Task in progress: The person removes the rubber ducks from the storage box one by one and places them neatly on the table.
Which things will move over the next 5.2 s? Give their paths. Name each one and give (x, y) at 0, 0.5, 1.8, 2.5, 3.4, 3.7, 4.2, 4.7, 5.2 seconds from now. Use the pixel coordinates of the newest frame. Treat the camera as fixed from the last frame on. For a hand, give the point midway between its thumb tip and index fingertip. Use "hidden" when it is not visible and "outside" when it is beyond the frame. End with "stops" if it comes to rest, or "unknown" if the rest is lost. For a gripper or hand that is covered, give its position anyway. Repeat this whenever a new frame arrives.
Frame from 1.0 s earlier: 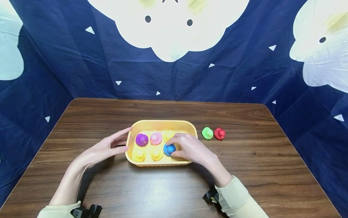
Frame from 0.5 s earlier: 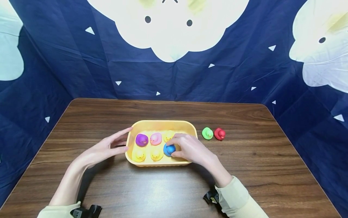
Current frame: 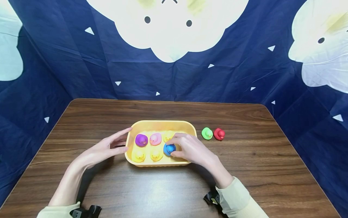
blue rubber duck: (170, 149) (170, 148) (175, 143) (180, 141) (194, 135) (200, 134) (209, 132) (216, 129) (220, 128)
right hand: (163, 152) (164, 150) (170, 145) (175, 141) (189, 136) (196, 135) (206, 133) (213, 130) (218, 128)

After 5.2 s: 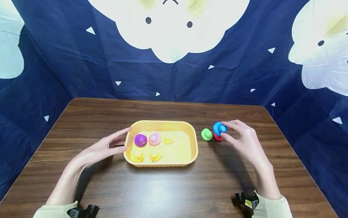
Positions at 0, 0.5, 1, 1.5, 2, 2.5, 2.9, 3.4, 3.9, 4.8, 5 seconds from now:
blue rubber duck: (220, 128) (223, 128) (227, 128) (228, 130) (230, 132) (231, 133) (231, 134) (230, 136) stops
right hand: (218, 129) (222, 128) (225, 128) (226, 129) (228, 130) (230, 132) (230, 133) (228, 134) stops

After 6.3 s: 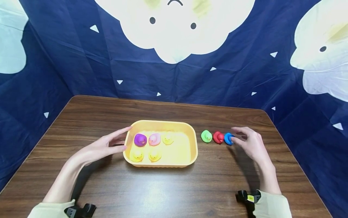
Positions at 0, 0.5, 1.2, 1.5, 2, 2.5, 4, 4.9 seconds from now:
right hand: (228, 134) (222, 131) (206, 131) (197, 130) (185, 131) (176, 133) (161, 137) (160, 138)

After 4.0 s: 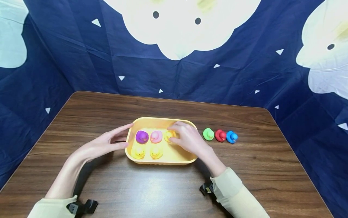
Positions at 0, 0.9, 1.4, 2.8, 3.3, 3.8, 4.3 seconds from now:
yellow rubber duck: (170, 136) (170, 136) (170, 136) (189, 129) (201, 126) (213, 125) (222, 125)
right hand: (163, 135) (162, 136) (163, 136) (184, 131) (198, 127) (210, 126) (219, 127)

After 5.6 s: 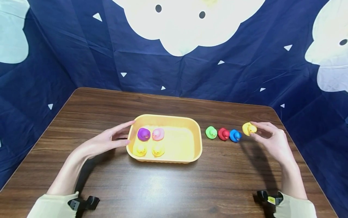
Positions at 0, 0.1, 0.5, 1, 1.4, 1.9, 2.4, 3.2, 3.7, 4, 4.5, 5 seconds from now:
yellow rubber duck: (249, 129) (250, 130) (251, 134) (251, 135) (250, 136) (249, 136) stops
right hand: (247, 129) (247, 130) (249, 133) (250, 134) (249, 136) (248, 137) (246, 137) (246, 138) (245, 138) (245, 137) (247, 132) (245, 125)

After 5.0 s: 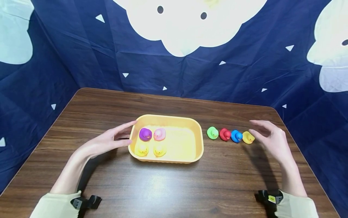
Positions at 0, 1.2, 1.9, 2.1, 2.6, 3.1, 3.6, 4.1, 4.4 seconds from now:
right hand: (246, 126) (215, 121) (198, 123) (194, 124) (183, 127) (173, 132) (161, 136) (156, 141) (154, 143)

